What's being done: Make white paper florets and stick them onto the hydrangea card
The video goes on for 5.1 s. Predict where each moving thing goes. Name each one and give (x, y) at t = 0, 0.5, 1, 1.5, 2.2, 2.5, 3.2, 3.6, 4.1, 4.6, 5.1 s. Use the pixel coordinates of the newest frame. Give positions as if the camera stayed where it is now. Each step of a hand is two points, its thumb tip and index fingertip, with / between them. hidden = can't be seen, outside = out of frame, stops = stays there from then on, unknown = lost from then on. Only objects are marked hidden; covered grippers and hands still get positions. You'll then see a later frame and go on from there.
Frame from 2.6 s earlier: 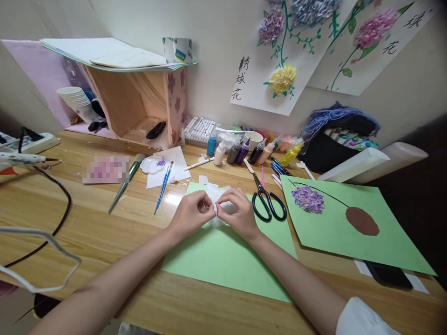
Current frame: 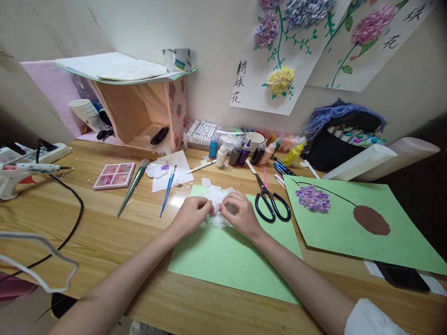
small layered white tissue piece: (216, 208) (213, 209) (215, 205) (216, 206) (220, 203) (220, 201) (220, 201) (218, 204) (223, 198) (222, 198) (218, 204)
left hand: (212, 202)/(215, 215) (214, 207)/(214, 212) (218, 202)/(215, 210) (217, 204)/(216, 207) (213, 205)/(212, 208) (210, 203)/(209, 205) (215, 200)/(208, 212) (219, 203)/(215, 216) (215, 199)/(216, 214) (197, 189)/(197, 182) (218, 203)/(219, 206)
right hand: (220, 205)/(222, 212) (218, 210)/(218, 209) (219, 207)/(217, 206) (220, 206)/(216, 205) (225, 201)/(224, 204) (228, 198)/(226, 201) (226, 200)/(225, 204) (222, 204)/(221, 207) (229, 195)/(228, 198) (228, 196)/(228, 201) (222, 202)/(221, 204)

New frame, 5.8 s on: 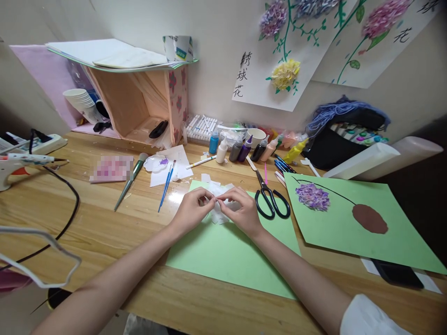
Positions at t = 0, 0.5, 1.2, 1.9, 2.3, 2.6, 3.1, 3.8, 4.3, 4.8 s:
right hand: (221, 201)/(218, 201) (221, 201)/(218, 202) (221, 202)/(219, 201) (222, 200)/(221, 202) (221, 201)/(221, 203) (222, 201)/(221, 202) (221, 201)/(222, 202) (221, 201)/(222, 203) (221, 203)/(223, 206) (224, 202)/(227, 204)

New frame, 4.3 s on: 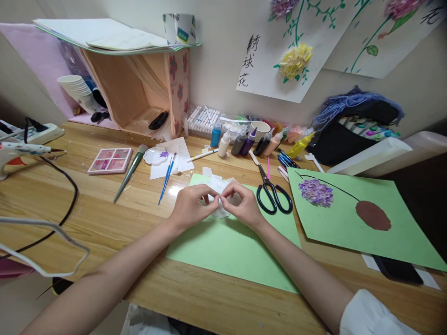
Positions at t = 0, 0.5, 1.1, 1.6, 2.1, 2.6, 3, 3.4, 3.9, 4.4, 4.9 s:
pile of white tissue paper squares: (220, 200) (220, 200) (220, 200) (220, 200) (220, 200) (220, 200) (220, 200) (220, 200) (225, 197) (225, 188) (227, 192)
small layered white tissue piece: (220, 199) (220, 195) (218, 192) (219, 194) (218, 192) (220, 189) (218, 190) hidden hidden hidden hidden
left hand: (218, 198)/(219, 200) (215, 190)/(214, 193) (214, 187)/(213, 191) (217, 189)/(216, 193) (215, 185)/(214, 191) (220, 189)/(216, 188) (215, 184)/(212, 188) (208, 186)/(204, 178) (217, 202)/(220, 191) (206, 175)/(209, 181) (225, 200)/(225, 184)
right hand: (222, 197)/(224, 200) (225, 196)/(229, 198) (223, 195)/(225, 194) (223, 192)/(226, 199) (224, 190)/(227, 199) (225, 190)/(227, 198) (224, 190)/(226, 200) (226, 187)/(230, 184) (235, 202)/(226, 192) (241, 176)/(237, 176) (231, 178)/(228, 180)

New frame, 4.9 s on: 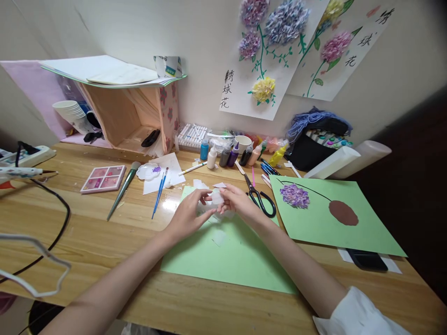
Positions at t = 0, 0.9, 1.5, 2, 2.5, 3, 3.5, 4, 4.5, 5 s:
pile of white tissue paper squares: (214, 202) (213, 201) (211, 209) (210, 212) stops
left hand: (214, 209)/(213, 194) (202, 195)/(204, 197) (203, 199)/(197, 187) (198, 196)/(202, 195) (194, 188)/(200, 185) (198, 197)/(202, 195) (203, 196)/(204, 201) (203, 194)/(201, 194) (207, 198)/(204, 194) (209, 201)/(202, 192)
right hand: (218, 189)/(216, 191) (222, 191)/(220, 192) (219, 198)/(218, 188) (222, 196)/(214, 194) (229, 191)/(219, 189) (208, 208)/(207, 209) (211, 201)/(212, 202) (213, 201)/(211, 198) (214, 198)/(214, 202) (213, 199)/(213, 202)

